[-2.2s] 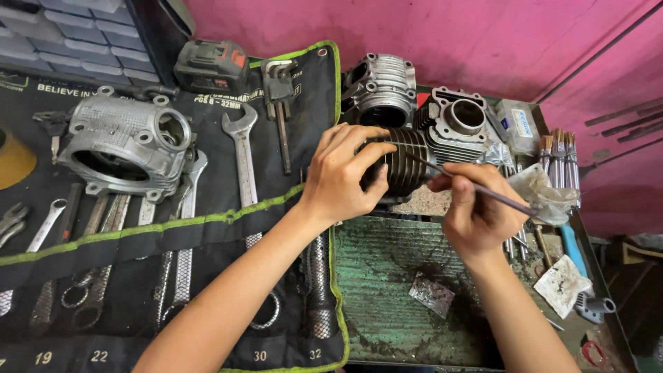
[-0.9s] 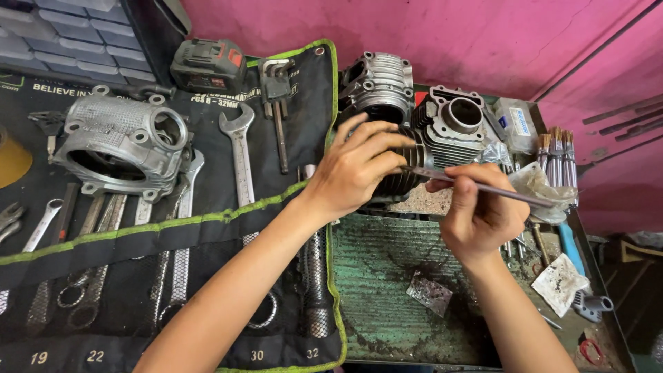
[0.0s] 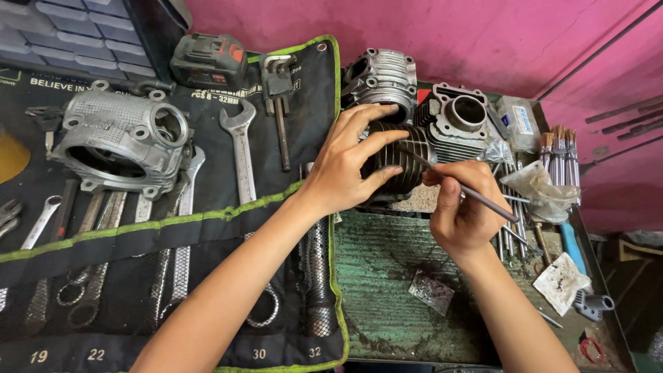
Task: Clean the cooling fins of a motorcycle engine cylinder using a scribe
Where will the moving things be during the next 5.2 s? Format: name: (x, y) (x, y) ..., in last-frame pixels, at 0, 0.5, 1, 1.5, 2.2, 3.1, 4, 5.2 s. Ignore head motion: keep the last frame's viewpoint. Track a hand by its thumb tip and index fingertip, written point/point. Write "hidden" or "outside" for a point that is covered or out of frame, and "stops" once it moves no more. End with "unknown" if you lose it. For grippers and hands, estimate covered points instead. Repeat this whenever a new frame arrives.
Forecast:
thin purple-handled scribe brush: (459, 185) (444, 193) (431, 193) (465, 182) (461, 183) (480, 191) (482, 182) (468, 195)
left hand: (402, 168)/(406, 132) (401, 168)/(403, 141) (397, 169)/(399, 141) (395, 176)/(402, 135) (393, 176)/(405, 129) (417, 154)/(411, 153) (410, 158)/(402, 151) (409, 148)/(406, 148)
right hand: (447, 178)/(438, 168) (429, 183)/(422, 172) (415, 180)/(407, 172) (460, 171)/(438, 171) (451, 173)/(437, 165) (469, 181)/(448, 171) (475, 174)/(455, 171) (457, 201)/(458, 184)

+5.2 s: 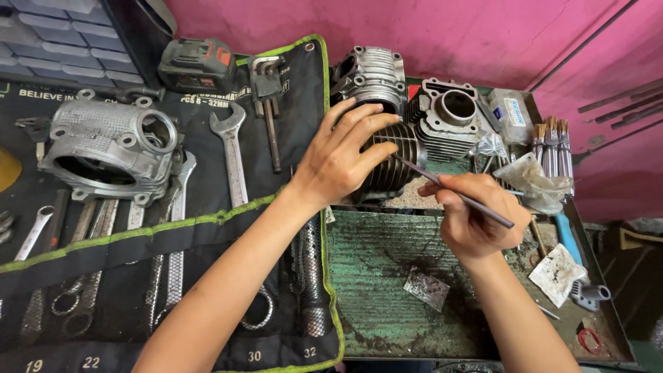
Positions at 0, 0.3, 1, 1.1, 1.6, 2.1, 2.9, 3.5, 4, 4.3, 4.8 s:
thin purple-handled scribe brush: (454, 192) (443, 189) (439, 187) (439, 188) (436, 187) (426, 186) (418, 179) (429, 158) (462, 168) (449, 174) (431, 182)
left hand: (394, 146)/(392, 146) (385, 151)/(388, 132) (385, 141)/(386, 131) (385, 145)/(387, 137) (383, 165)/(384, 151) (381, 158)/(382, 151) (364, 147)/(378, 136) (360, 147)/(380, 133) (361, 149)/(381, 136) (368, 151)/(382, 135) (371, 155)/(383, 139)
right hand: (443, 197)/(444, 180) (430, 192)/(442, 181) (422, 190)/(435, 180) (423, 189)/(436, 180) (415, 189)/(431, 180) (401, 184)/(417, 173) (395, 170)/(400, 164) (399, 149)/(403, 161) (458, 156)/(440, 160) (440, 169)/(426, 161) (410, 171)/(407, 168)

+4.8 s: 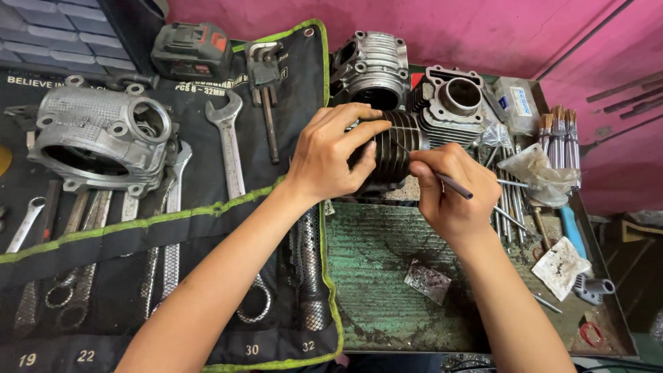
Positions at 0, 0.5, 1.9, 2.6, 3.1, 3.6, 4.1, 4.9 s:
thin purple-handled scribe brush: (435, 173) (490, 156) (476, 160) (483, 161) (464, 163) (484, 160) (489, 158) (506, 162)
left hand: (373, 144)/(385, 128) (376, 147)/(387, 130) (377, 146)/(387, 130) (377, 143)/(387, 125) (378, 143)/(387, 126) (378, 143)/(387, 127) (378, 142)/(387, 127) (386, 148)/(388, 125)
right hand: (414, 161)/(411, 158) (495, 150)/(462, 151) (472, 155)/(449, 151) (480, 152)/(456, 153) (446, 159)/(437, 154) (480, 153)/(456, 155) (490, 148)/(463, 157) (503, 153)/(474, 151)

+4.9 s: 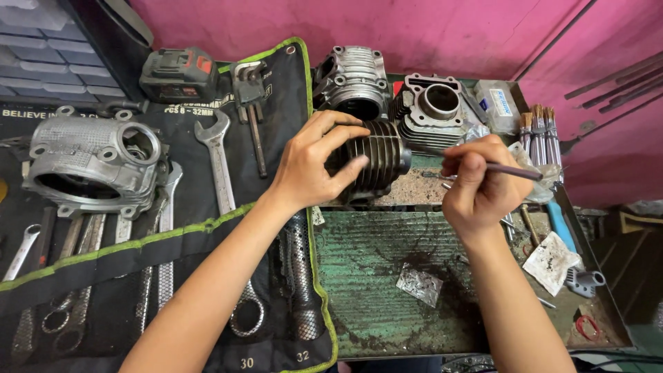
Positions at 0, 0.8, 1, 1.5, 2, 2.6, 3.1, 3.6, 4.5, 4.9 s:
thin purple-handled scribe brush: (477, 164) (479, 159) (467, 156) (447, 164) (436, 157) (461, 156) (471, 161) (471, 156) (457, 145) (477, 143)
left hand: (365, 157)/(365, 135) (368, 163)/(365, 125) (366, 155)/(364, 125) (350, 136)/(359, 118) (364, 163)/(363, 119) (377, 197)/(367, 116) (385, 208)/(370, 129) (382, 205)/(373, 112) (381, 204)/(369, 105) (374, 196)/(364, 104)
right hand: (472, 156)/(448, 155) (486, 149)/(447, 159) (460, 143)/(435, 137) (441, 154)/(418, 146) (441, 150)/(417, 150) (469, 143)/(438, 147) (466, 151)/(433, 167) (470, 147)/(437, 151) (459, 133)/(433, 140) (489, 129)/(454, 138)

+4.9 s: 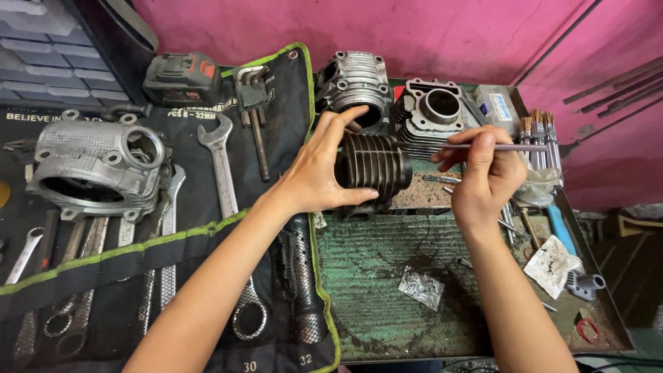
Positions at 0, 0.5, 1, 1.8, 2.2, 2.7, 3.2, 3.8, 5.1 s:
thin purple-handled scribe brush: (477, 147) (488, 144) (479, 133) (491, 167) (486, 168) (475, 172) (470, 168) (477, 166) (487, 162)
left hand: (375, 199)/(365, 109) (414, 205)/(373, 119) (385, 197)/(393, 106) (378, 186)/(366, 122) (378, 187)/(366, 125) (379, 178)/(374, 139) (375, 173)/(375, 141) stops
right hand: (488, 133)/(454, 142) (505, 131)/(465, 137) (493, 126)/(467, 124) (481, 153)/(468, 154) (479, 157)/(462, 152) (468, 164)/(450, 163) (465, 161)/(447, 162) (468, 153)/(454, 155) (483, 153)/(464, 152)

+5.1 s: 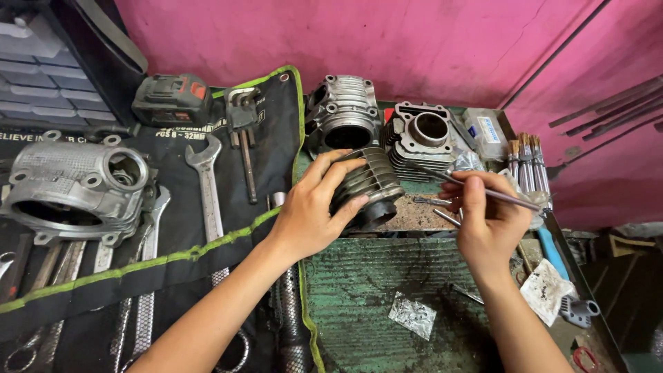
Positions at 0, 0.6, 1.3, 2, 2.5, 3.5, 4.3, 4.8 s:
thin purple-handled scribe brush: (477, 188) (469, 190) (463, 189) (453, 191) (450, 188) (442, 183) (464, 185) (470, 190)
right hand: (472, 178)/(454, 177) (462, 181)/(443, 174) (459, 181)/(444, 178) (450, 183)/(434, 182) (446, 183)/(431, 177) (446, 190)/(430, 175) (467, 180)/(446, 173) (476, 184)/(453, 177)

